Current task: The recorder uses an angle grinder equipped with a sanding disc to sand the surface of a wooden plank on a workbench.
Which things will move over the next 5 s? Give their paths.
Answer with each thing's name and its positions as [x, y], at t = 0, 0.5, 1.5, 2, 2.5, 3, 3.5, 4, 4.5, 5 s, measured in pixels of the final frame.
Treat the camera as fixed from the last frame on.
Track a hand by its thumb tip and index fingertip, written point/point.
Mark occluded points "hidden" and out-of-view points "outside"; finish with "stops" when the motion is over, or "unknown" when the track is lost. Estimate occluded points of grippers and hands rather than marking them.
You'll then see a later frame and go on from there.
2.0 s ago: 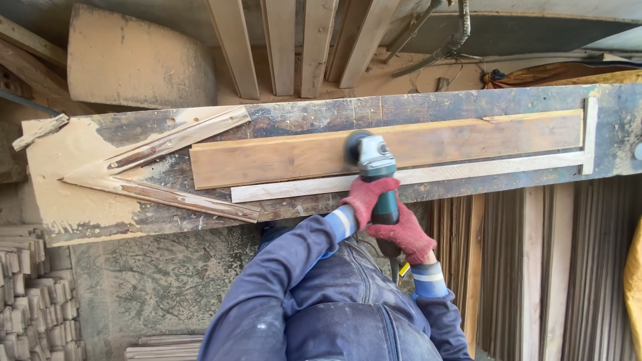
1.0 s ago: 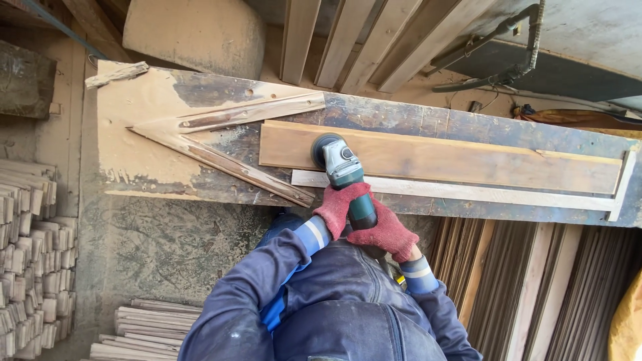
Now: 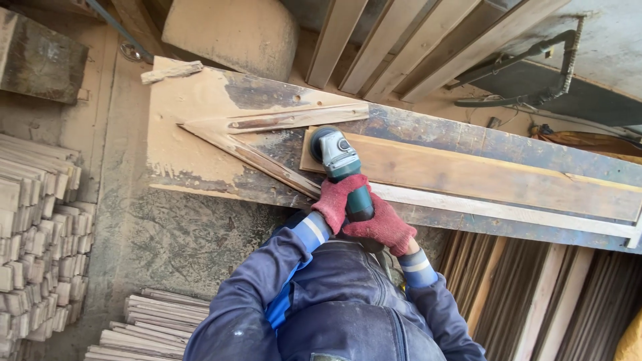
teal and silver angle grinder: [346, 172] [373, 176] [341, 171] [458, 186] [489, 197] [391, 174] [362, 171] [536, 200] [523, 196] [391, 180]
left hand: [371, 177]/[359, 176] [394, 185]/[384, 180] [365, 176]/[351, 175] [474, 199]/[459, 192] [509, 214]/[492, 200] [412, 184]/[397, 175] [379, 172]/[368, 171] [545, 211]/[530, 204] [539, 207]/[516, 198] [413, 186]/[398, 182]
right hand: [335, 232]/[349, 201] [356, 233]/[370, 211] [332, 230]/[346, 199] [426, 235]/[441, 222] [452, 238]/[466, 230] [373, 230]/[389, 208] [354, 224]/[367, 195] [505, 238]/[516, 231] [497, 239]/[506, 229] [384, 239]/[392, 212]

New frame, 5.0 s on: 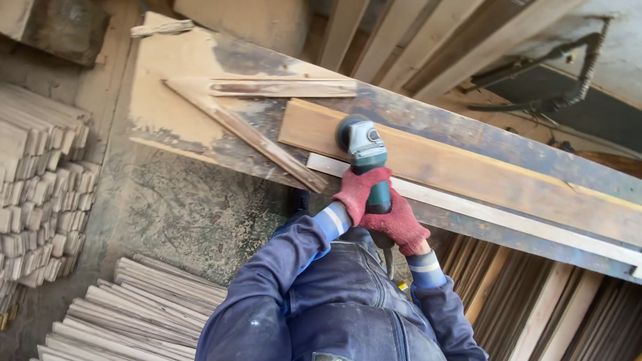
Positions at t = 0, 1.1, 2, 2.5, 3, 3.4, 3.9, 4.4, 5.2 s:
teal and silver angle grinder: [370, 163] [389, 183] [440, 178] [485, 205] [453, 200] [425, 199] [429, 198] [468, 216] [441, 199]
left hand: [393, 172]/[380, 168] [413, 192]/[398, 185] [458, 191]/[443, 183] [500, 220]/[483, 205] [476, 213]/[458, 202] [453, 215]/[434, 204] [455, 216]/[437, 205] [491, 230]/[474, 217] [467, 215]/[445, 203]
right hand: [352, 221]/[368, 197] [369, 241]/[385, 216] [417, 232]/[432, 212] [457, 252]/[471, 237] [428, 250]/[443, 230] [410, 250]/[424, 225] [410, 251]/[425, 226] [436, 261]/[452, 244] [419, 248]/[435, 227]

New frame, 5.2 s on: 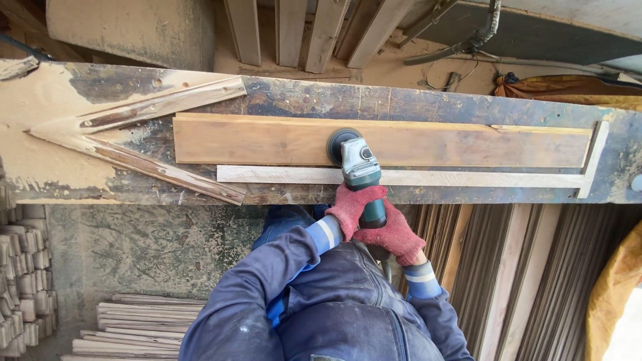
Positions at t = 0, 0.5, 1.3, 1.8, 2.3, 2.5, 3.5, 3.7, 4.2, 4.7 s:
teal and silver angle grinder: [363, 179] [344, 174] [434, 167] [412, 165] [275, 153] [219, 154] [267, 162] [298, 170] [268, 173] [390, 182]
left hand: [390, 190]/[373, 180] [370, 185]/[354, 177] [455, 178]/[437, 168] [430, 177]/[414, 166] [298, 161]/[288, 152] [247, 161]/[240, 157] [293, 172]/[285, 165] [317, 184]/[308, 171] [291, 184]/[282, 179] [409, 199]/[395, 184]
right hand: [348, 237]/[364, 209] [336, 235]/[348, 203] [404, 216]/[420, 202] [388, 218]/[403, 203] [257, 217]/[274, 189] [202, 227]/[225, 187] [248, 225]/[273, 196] [274, 230]/[295, 208] [255, 237]/[276, 201] [354, 228]/[372, 215]

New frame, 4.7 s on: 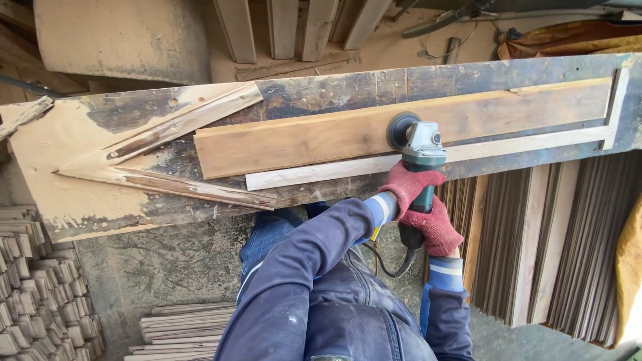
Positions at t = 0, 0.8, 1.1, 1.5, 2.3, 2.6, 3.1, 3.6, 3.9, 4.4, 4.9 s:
teal and silver angle grinder: [422, 164] [259, 178] [274, 164] [375, 157] [233, 172] [290, 159] [484, 148] [459, 149] [444, 138] [532, 147] [505, 138]
left hand: [445, 179]/[427, 166] [287, 179]/[277, 175] [303, 169]/[294, 165] [397, 168]/[380, 158] [251, 180]/[261, 173] [335, 166]/[332, 159] [498, 159]/[481, 153] [482, 160]/[462, 152] [461, 145]/[441, 142] [548, 158]/[529, 150] [534, 147]/[508, 142]
right hand: [394, 216]/[408, 200] [266, 243]/[275, 198] [277, 228]/[290, 192] [352, 213]/[367, 197] [244, 237]/[261, 178] [292, 225]/[308, 170] [463, 195]/[473, 177] [449, 201]/[456, 169] [442, 191]/[446, 161] [515, 194]/[521, 178] [504, 191]/[504, 164]

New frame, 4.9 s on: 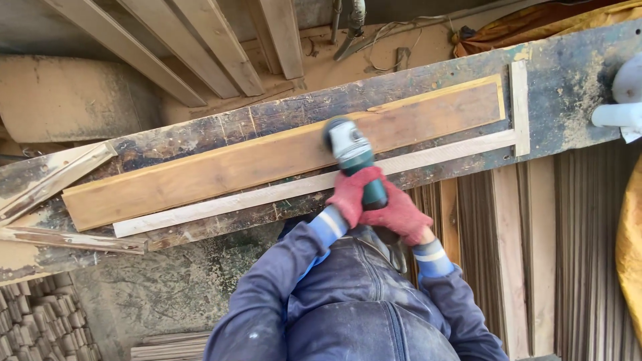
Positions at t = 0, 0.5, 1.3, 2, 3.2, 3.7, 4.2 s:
teal and silver angle grinder: [357, 161] [314, 164] [438, 138] [350, 154] [391, 153] [391, 149] [385, 149]
left hand: [387, 168]/[372, 163] [341, 167]/[330, 163] [456, 149]/[439, 141] [379, 156]/[362, 155] [415, 161]/[399, 153] [411, 158]/[394, 149] [404, 158]/[389, 151]
right hand: [352, 219]/[364, 188] [318, 224]/[327, 187] [414, 191]/[430, 178] [348, 215]/[359, 183] [379, 211]/[391, 186] [379, 206]/[393, 185] [372, 206]/[386, 184]

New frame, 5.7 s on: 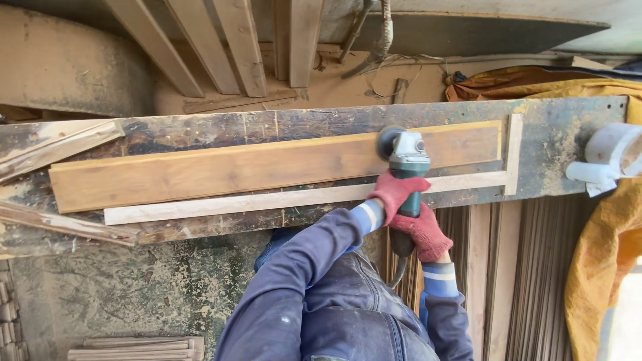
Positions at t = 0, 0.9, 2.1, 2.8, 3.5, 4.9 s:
teal and silver angle grinder: [408, 170] [342, 171] [305, 189] [315, 193] [375, 175] [369, 169]
left hand: [429, 183]/[414, 173] [369, 181]/[354, 173] [333, 193]/[319, 189] [340, 195]/[322, 191] [396, 183]/[378, 176] [388, 182]/[380, 174]
right hand: [382, 219]/[397, 207] [334, 229]/[346, 202] [300, 249]/[312, 218] [315, 250]/[325, 217] [364, 231]/[374, 208] [351, 225]/[364, 205]

